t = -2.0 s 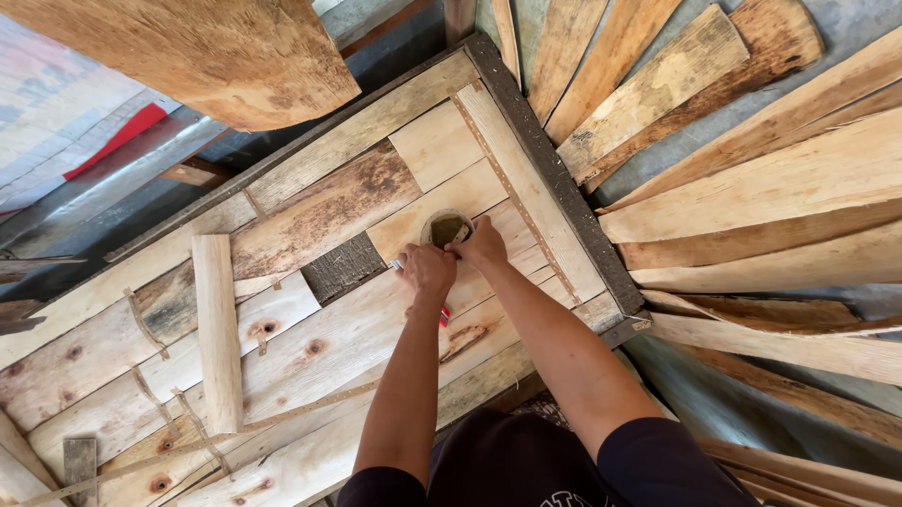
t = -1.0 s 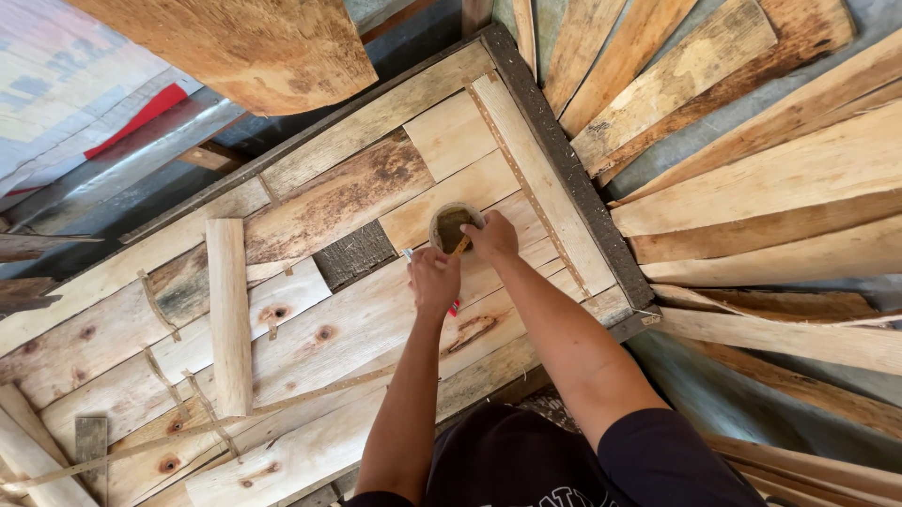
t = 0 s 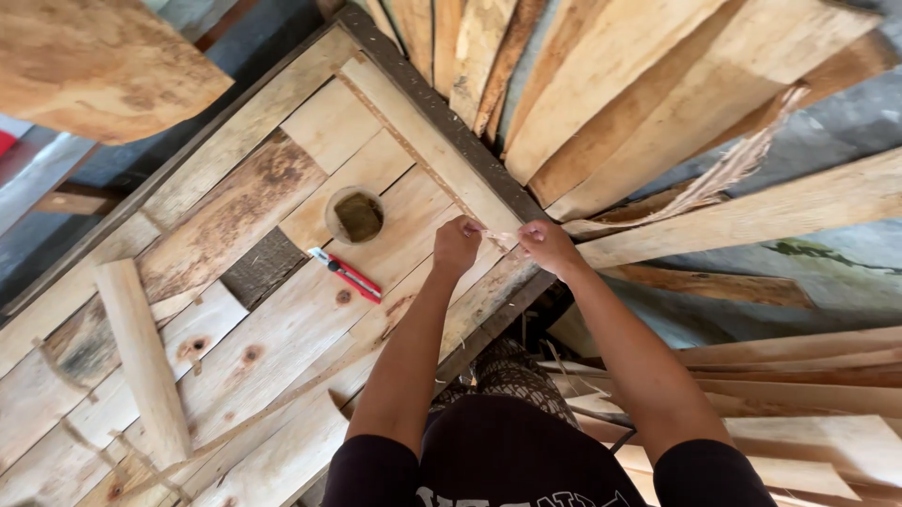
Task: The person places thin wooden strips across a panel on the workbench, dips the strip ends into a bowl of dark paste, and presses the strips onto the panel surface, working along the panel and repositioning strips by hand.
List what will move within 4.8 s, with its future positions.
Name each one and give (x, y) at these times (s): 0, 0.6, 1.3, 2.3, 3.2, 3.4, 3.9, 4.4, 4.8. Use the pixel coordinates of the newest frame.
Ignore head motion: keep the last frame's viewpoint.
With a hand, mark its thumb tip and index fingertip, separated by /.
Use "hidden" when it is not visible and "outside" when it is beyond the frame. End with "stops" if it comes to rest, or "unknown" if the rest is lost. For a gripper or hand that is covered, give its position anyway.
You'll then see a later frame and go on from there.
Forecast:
short brown paper tape piece: (500, 235) (519, 229) (520, 230) (524, 228) (514, 224) stops
left hand: (477, 231)/(479, 228) (507, 223)/(504, 216) (507, 219)/(504, 212) (509, 216)/(508, 209) (506, 216)/(506, 212) (505, 215)/(508, 214) (506, 219)/(507, 222) (501, 216)/(507, 216) (504, 222)/(507, 224)
right hand: (516, 240)/(516, 240) (532, 261)/(526, 243) (531, 264)/(525, 237) (541, 262)/(532, 233) (527, 259)/(521, 226) (527, 261)/(523, 227) (525, 256)/(520, 225) (519, 264)/(519, 223) (517, 263)/(519, 224)

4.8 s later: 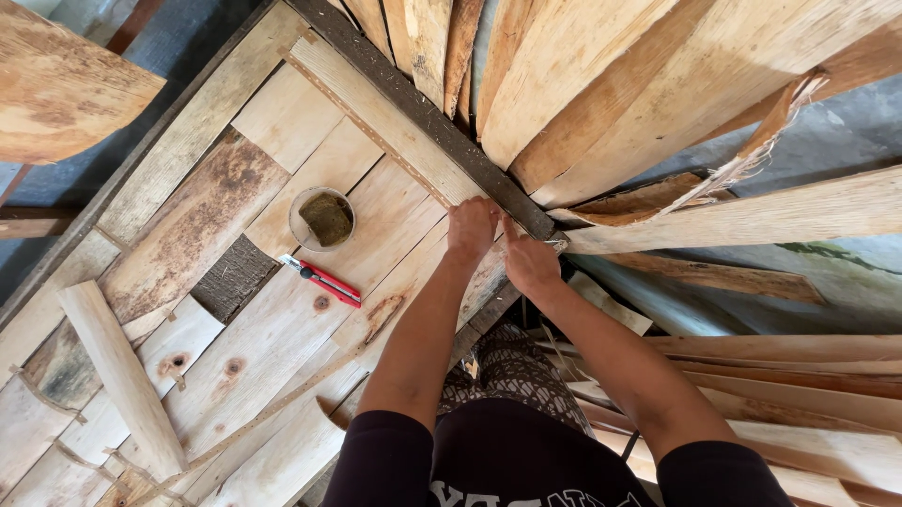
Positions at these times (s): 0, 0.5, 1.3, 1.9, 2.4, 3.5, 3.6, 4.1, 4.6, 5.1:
short brown paper tape piece: (500, 218) (503, 231) (498, 239) (497, 240) (501, 238) (510, 232) (510, 232) (505, 237) (504, 240) (483, 254)
left hand: (492, 215)/(496, 216) (491, 225)/(498, 217) (487, 229)/(487, 227) (488, 250)/(489, 243) (489, 252)/(487, 228) (501, 269)/(507, 241) (501, 269)/(507, 245) (502, 266)/(505, 241) (495, 274)/(503, 246) (474, 274)/(473, 269)
right hand: (508, 257)/(509, 215) (504, 257)/(509, 214) (503, 252)/(508, 214) (517, 239)/(504, 223) (516, 219)/(531, 225) (518, 240)/(535, 231) (520, 245)/(525, 226) (531, 262)/(516, 219) (531, 261)/(513, 223) (529, 262)/(516, 228)

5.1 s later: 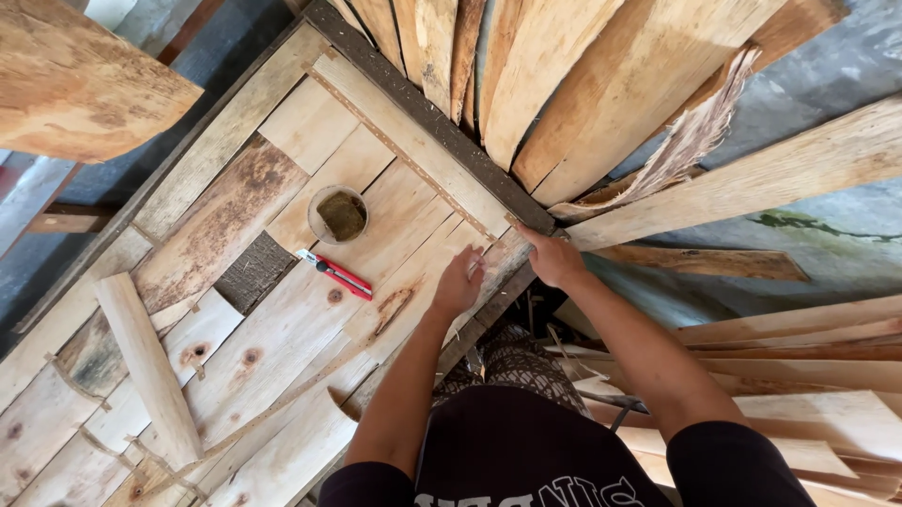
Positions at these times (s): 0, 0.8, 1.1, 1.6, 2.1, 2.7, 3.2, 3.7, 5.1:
short brown paper tape piece: (489, 249) (456, 248) (393, 233) (361, 220) (359, 221) (358, 214) (434, 185) (511, 227) (498, 239)
left hand: (481, 268)/(481, 263) (443, 255)/(447, 253) (368, 242)/(371, 242) (352, 243)/(346, 220) (356, 234)/(348, 214) (357, 232)/(342, 213) (414, 241)/(411, 215) (473, 267)/(479, 233) (474, 264)/(483, 226)
right hand: (534, 255)/(520, 223) (466, 245)/(471, 247) (408, 217)/(412, 222) (363, 212)/(374, 216) (359, 212)/(377, 212) (357, 215)/(375, 205) (439, 192)/(444, 195) (510, 229)/(508, 236) (500, 232)/(498, 238)

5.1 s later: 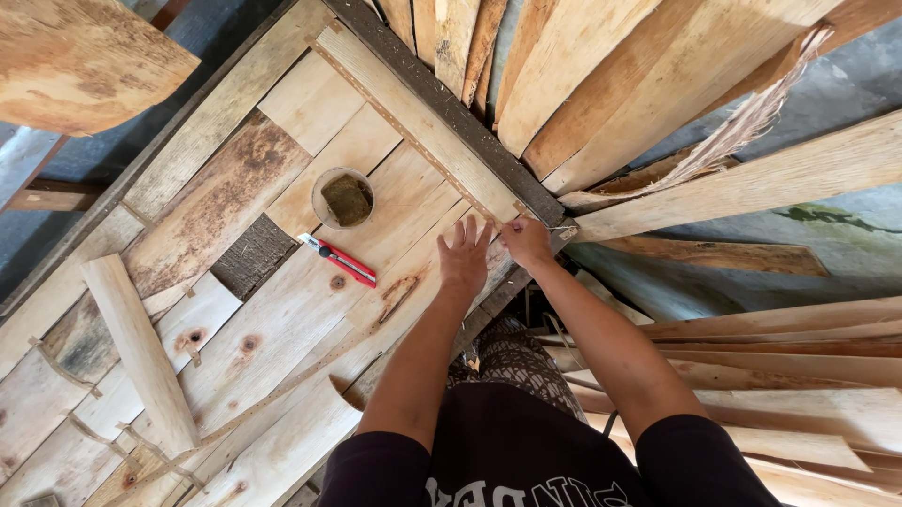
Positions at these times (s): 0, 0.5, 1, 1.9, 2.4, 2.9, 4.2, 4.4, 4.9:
short brown paper tape piece: (502, 232) (503, 232) (498, 225) (487, 215) (491, 220) hidden hidden hidden hidden
left hand: (478, 259)/(488, 219) (480, 257)/(488, 221) (476, 259)/(489, 218) (480, 251)/(478, 213) (470, 255)/(474, 217) (470, 261)/(475, 220) (482, 250)/(483, 212) (492, 251)/(486, 213) (473, 259)/(464, 235)
right hand: (504, 226)/(502, 231) (507, 226)/(508, 233) (499, 220)/(510, 218) (482, 217)/(516, 218) (493, 228)/(511, 221) (496, 234)/(506, 218) (501, 224)/(520, 215) (498, 214)/(520, 211) (504, 219)/(526, 229)

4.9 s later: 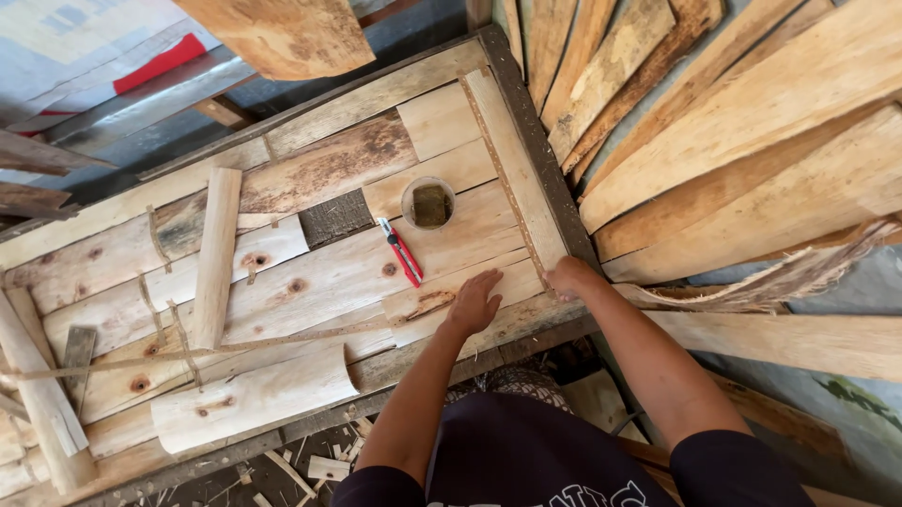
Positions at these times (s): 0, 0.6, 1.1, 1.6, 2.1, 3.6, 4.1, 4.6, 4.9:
clear plastic bowl with dark sponge: (428, 203) (428, 203) (428, 203) (429, 214) (370, 262) (308, 292) stops
long brown paper tape strip: (204, 352) (204, 352) (204, 352) (204, 352) (223, 349) (216, 348) (214, 349) (201, 350) (197, 350)
left hand: (498, 298)/(500, 273) (435, 281)/(431, 286) (353, 303)/(360, 305) (320, 325)/(321, 314) (297, 334)/(301, 328) (365, 352)/(366, 330) (367, 353)/(366, 326) (354, 342)/(353, 331) (330, 340)/(335, 329)
right hand: (542, 273)/(557, 291) (553, 278)/(558, 291) (496, 249)/(501, 252) (448, 222)/(456, 212) (387, 268)/(391, 262) (397, 344)/(389, 321) (397, 345)/(393, 330) (382, 335)/(382, 328) (369, 315)/(367, 300)

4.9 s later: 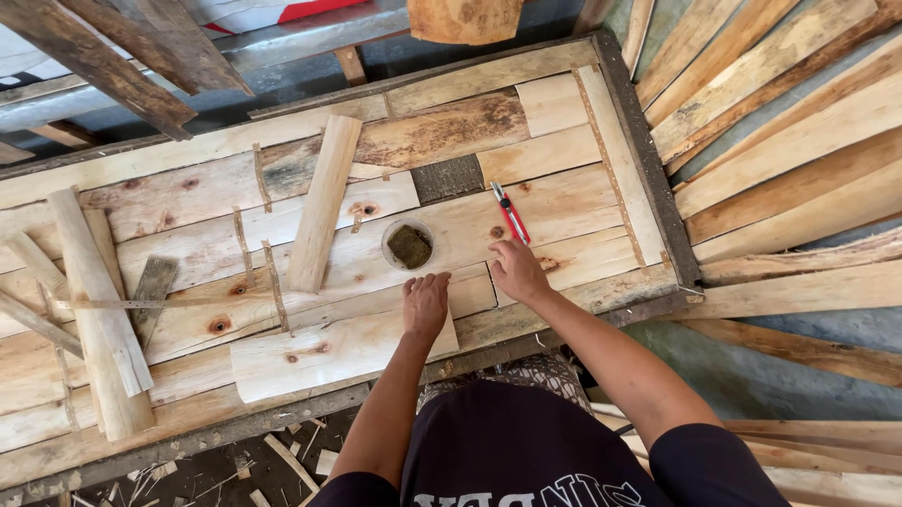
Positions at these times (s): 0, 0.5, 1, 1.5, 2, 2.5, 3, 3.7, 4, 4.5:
long brown paper tape strip: (275, 294) (276, 297) (272, 300) (274, 300) (268, 286) (262, 289) (254, 290) (241, 287) (166, 296) (166, 296)
short brown paper tape piece: hidden hidden hidden hidden hidden hidden hidden hidden (434, 264) (406, 251)
left hand: (445, 284)/(448, 275) (445, 276)/(443, 274) (444, 272)/(443, 274) (427, 269)/(427, 268) (425, 267)/(425, 265) (418, 266)/(420, 261) (416, 266)/(412, 266) (412, 266)/(411, 266) (380, 274)/(370, 249) (391, 259)/(384, 240)
right hand: (494, 261)/(492, 247) (470, 260)/(470, 257) (454, 270)/(450, 263) (438, 262)/(435, 258) (429, 263)/(433, 261) (429, 260)/(434, 259) (429, 263)/(425, 250) (418, 263)/(424, 261) (427, 248)/(428, 237) (410, 243)/(408, 236)

